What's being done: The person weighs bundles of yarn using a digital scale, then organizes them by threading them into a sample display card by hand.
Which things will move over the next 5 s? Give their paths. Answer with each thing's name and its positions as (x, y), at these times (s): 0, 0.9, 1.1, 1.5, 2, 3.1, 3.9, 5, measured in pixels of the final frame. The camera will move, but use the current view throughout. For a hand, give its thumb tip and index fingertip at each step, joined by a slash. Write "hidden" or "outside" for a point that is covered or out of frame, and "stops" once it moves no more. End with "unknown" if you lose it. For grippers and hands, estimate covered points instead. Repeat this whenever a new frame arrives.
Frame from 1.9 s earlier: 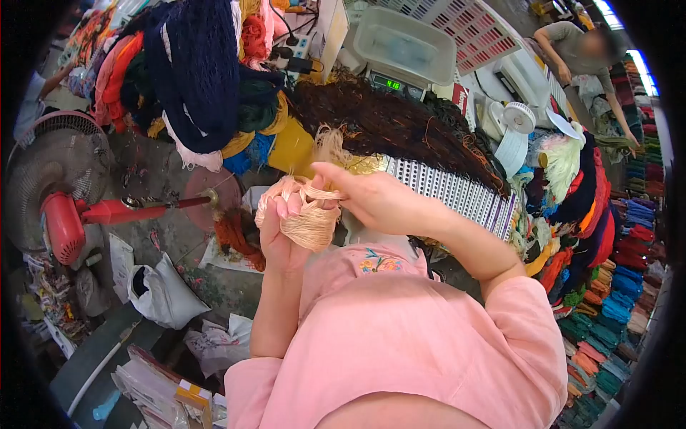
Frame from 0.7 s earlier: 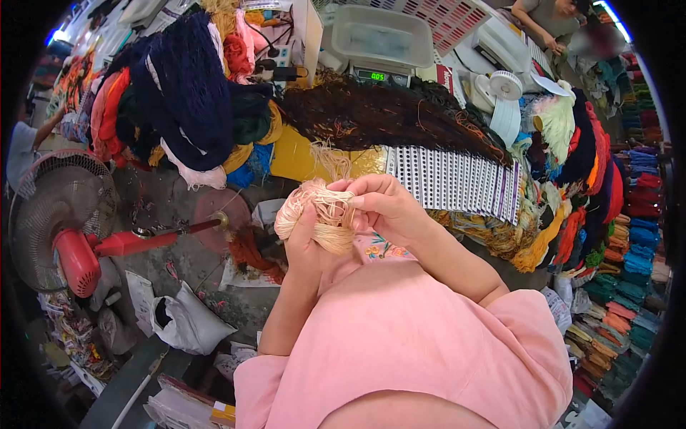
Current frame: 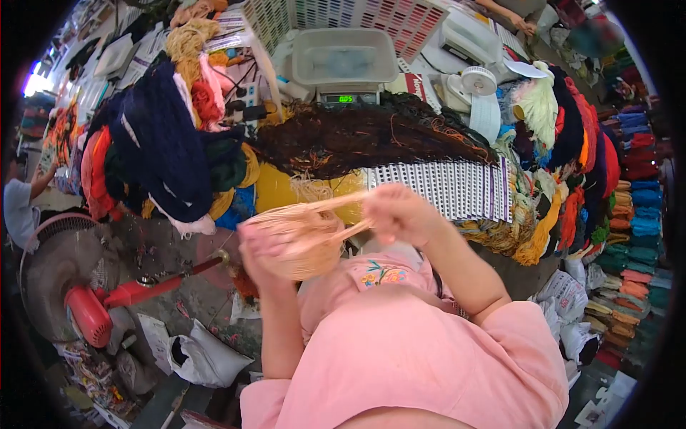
large peach yarn hank: (300, 242) (215, 325) (237, 318) (303, 272) (287, 262) (296, 292) (293, 241) (320, 221)
small peach yarn bundle: (348, 209) (423, 104) (398, 69) (355, 57) (354, 62) stops
left hand: (242, 231)/(250, 242) (219, 309)/(225, 312) (225, 313)/(232, 308) (258, 317)/(267, 313) (250, 310)/(265, 310) (259, 356)/(265, 357) (268, 266)/(280, 252) (319, 213)/(330, 198)
right hand: (373, 204)/(366, 214) (461, 40)/(453, 47) outside (370, 37)/(372, 41) (381, 190)/(373, 177) (375, 198)/(363, 186) (330, 191)/(331, 192) (352, 206)/(347, 206)

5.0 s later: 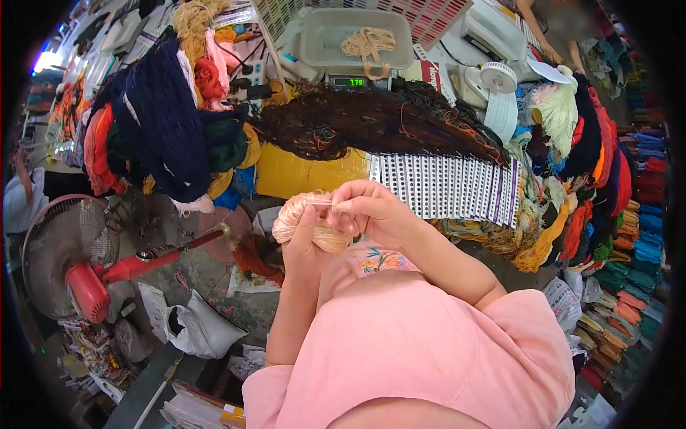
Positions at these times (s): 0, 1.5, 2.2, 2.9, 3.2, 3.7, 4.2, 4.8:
large peach yarn hank: (309, 220) (266, 260) (287, 251) (272, 253) (276, 239) (276, 233) (244, 259) (228, 342)
small peach yarn bundle: (369, 45) (248, 229) hidden hidden hidden hidden hidden hidden
small peach yarn bundle: hidden hidden hidden hidden hidden hidden (368, 144) (387, 57)
left hand: (309, 210)/(322, 195) (237, 251)/(256, 262) (234, 234)/(302, 221) (246, 239)/(281, 212) (275, 233)/(292, 202) (267, 221)/(279, 210) (189, 310)/(191, 298) (222, 332)/(227, 320)
right hand: (342, 207)/(337, 208) (288, 235)/(237, 220) (317, 244)/(315, 241) (287, 245)/(282, 246) (301, 236)/(293, 235) (297, 231)/(294, 235) (461, 61)/(457, 64) outside

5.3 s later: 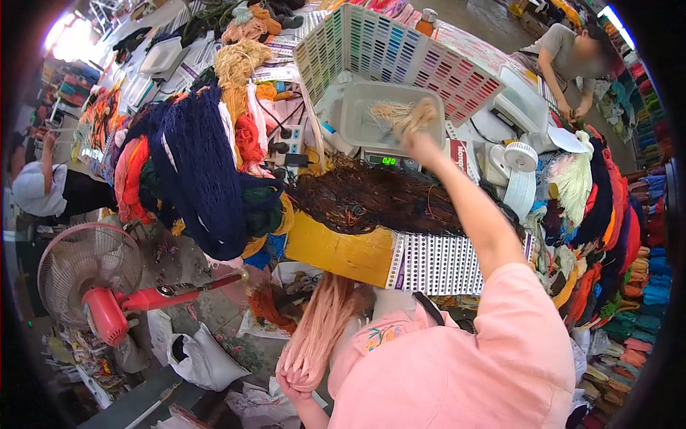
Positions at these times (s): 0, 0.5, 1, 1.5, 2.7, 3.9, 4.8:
large peach yarn hank: (315, 335) (309, 309) (310, 303) (335, 293) (292, 322) (291, 344) (289, 340)
small peach yarn bundle: (405, 115) (407, 125) (407, 125) (407, 125) (300, 283) hidden hidden
left hand: (272, 377)/(281, 375) (278, 326)/(291, 329) (298, 301)/(321, 278) (334, 283)/(343, 273) (257, 326)/(271, 339) (283, 334)/(294, 311) (257, 334)/(268, 333)
right hand: (409, 146)/(412, 147) (363, 250)/(362, 244) (320, 308)/(318, 305) (351, 281)/(347, 285) (328, 259)/(336, 263) (314, 338)/(307, 339) (330, 318)/(322, 318)

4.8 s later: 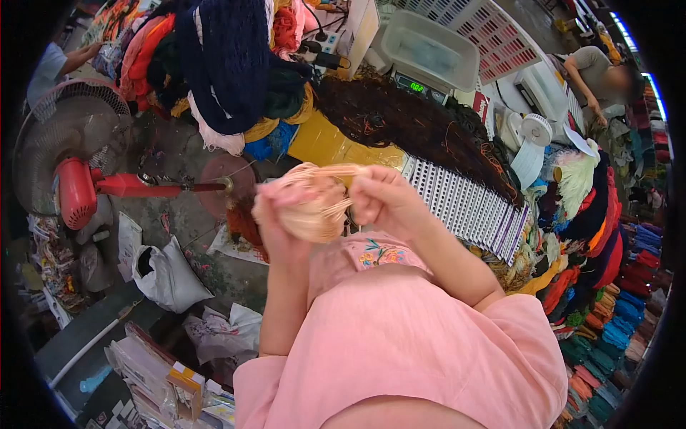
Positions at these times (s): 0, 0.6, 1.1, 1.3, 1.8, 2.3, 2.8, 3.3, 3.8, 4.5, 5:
large peach yarn hank: (304, 204) (238, 227) (230, 238) (225, 239) (204, 228) (199, 256) (201, 280) (249, 252) (299, 244) (345, 183) (369, 186)
small peach yarn bundle: (341, 174) (401, 113) (408, 111) (428, 111) (447, 112) (458, 120) (522, 120) (476, 52) (443, 54) stops
left hand: (263, 193)/(279, 192) (165, 264)/(170, 264) (154, 282)/(161, 295) (150, 279)/(155, 276) (144, 248)/(156, 233) (134, 276)/(141, 265) (139, 314)/(140, 303) (199, 295)/(207, 287) (244, 278)/(258, 283) (305, 164)/(336, 157) (358, 162)/(398, 165)
right hand: (363, 181)/(352, 182) (482, 70)/(480, 69) (488, 60)/(487, 61) (525, 68)/(523, 67) (552, 56)/(547, 54) (549, 67)/(547, 62) (574, 83)/(575, 93) (582, 12)/(577, 13) (440, 91)/(443, 88) (398, 151)/(394, 151) (372, 192)/(365, 190)

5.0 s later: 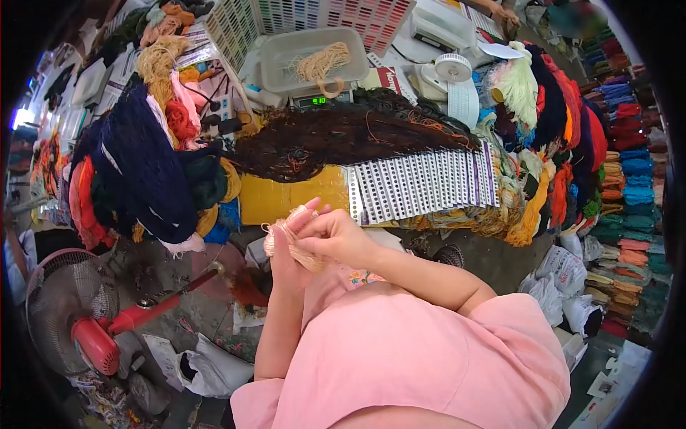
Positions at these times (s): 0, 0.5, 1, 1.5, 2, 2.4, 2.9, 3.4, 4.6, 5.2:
large peach yarn hank: (294, 242) (270, 240) (276, 271) (274, 256) (297, 247) (277, 269) (269, 259) (220, 284) hidden (245, 265)
small peach yarn bundle: (323, 64) (323, 64) (317, 62) (284, 201) hidden hidden hidden hidden hidden hidden
small peach yarn bundle: hidden hidden hidden hidden hidden hidden hidden (347, 162) hidden (318, 60)
left hand: (271, 231)/(311, 208) (242, 247)/(258, 233) (248, 318)/(263, 322) (275, 266)/(280, 264) (306, 236)/(314, 236) (284, 253)/(291, 248) (283, 249)/(289, 244) (164, 324)/(166, 313) unknown
right hand: (299, 245)/(295, 245) (327, 169)/(323, 163) (307, 135)/(312, 134) (303, 204)/(303, 213) (329, 244)/(324, 253) (305, 253)/(302, 260) (297, 255)/(294, 259) (419, 102)/(417, 103) unknown

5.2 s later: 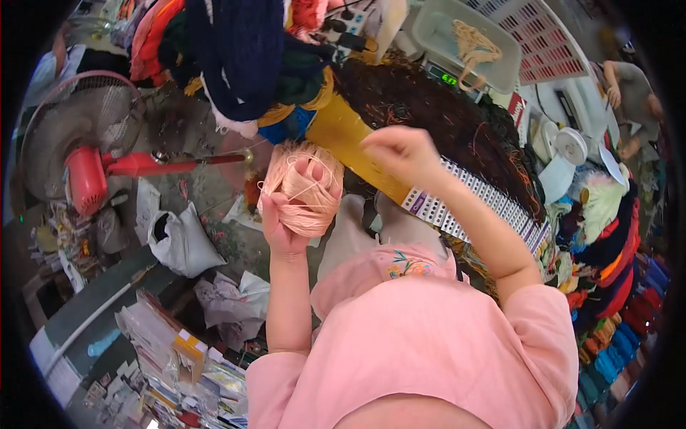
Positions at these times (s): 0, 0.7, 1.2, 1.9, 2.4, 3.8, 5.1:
large peach yarn hank: (304, 193) (328, 190) (297, 177) (286, 215) (319, 226) (321, 230) (222, 231)
small peach yarn bundle: (474, 46) (474, 46) (474, 46) (385, 107) (306, 190) hidden hidden
left hand: (258, 202)/(290, 175) (279, 172)/(297, 192) (208, 203)/(219, 206) (222, 235)/(240, 249) (268, 201)/(307, 186) (334, 220)/(346, 197) (151, 288)/(152, 280)
right hand: (379, 148)/(374, 141) (399, 213)/(399, 213) (441, 180)/(444, 156) (359, 211)/(362, 211) (331, 188)/(334, 178) (358, 235)/(352, 232) (597, 110)/(594, 107)

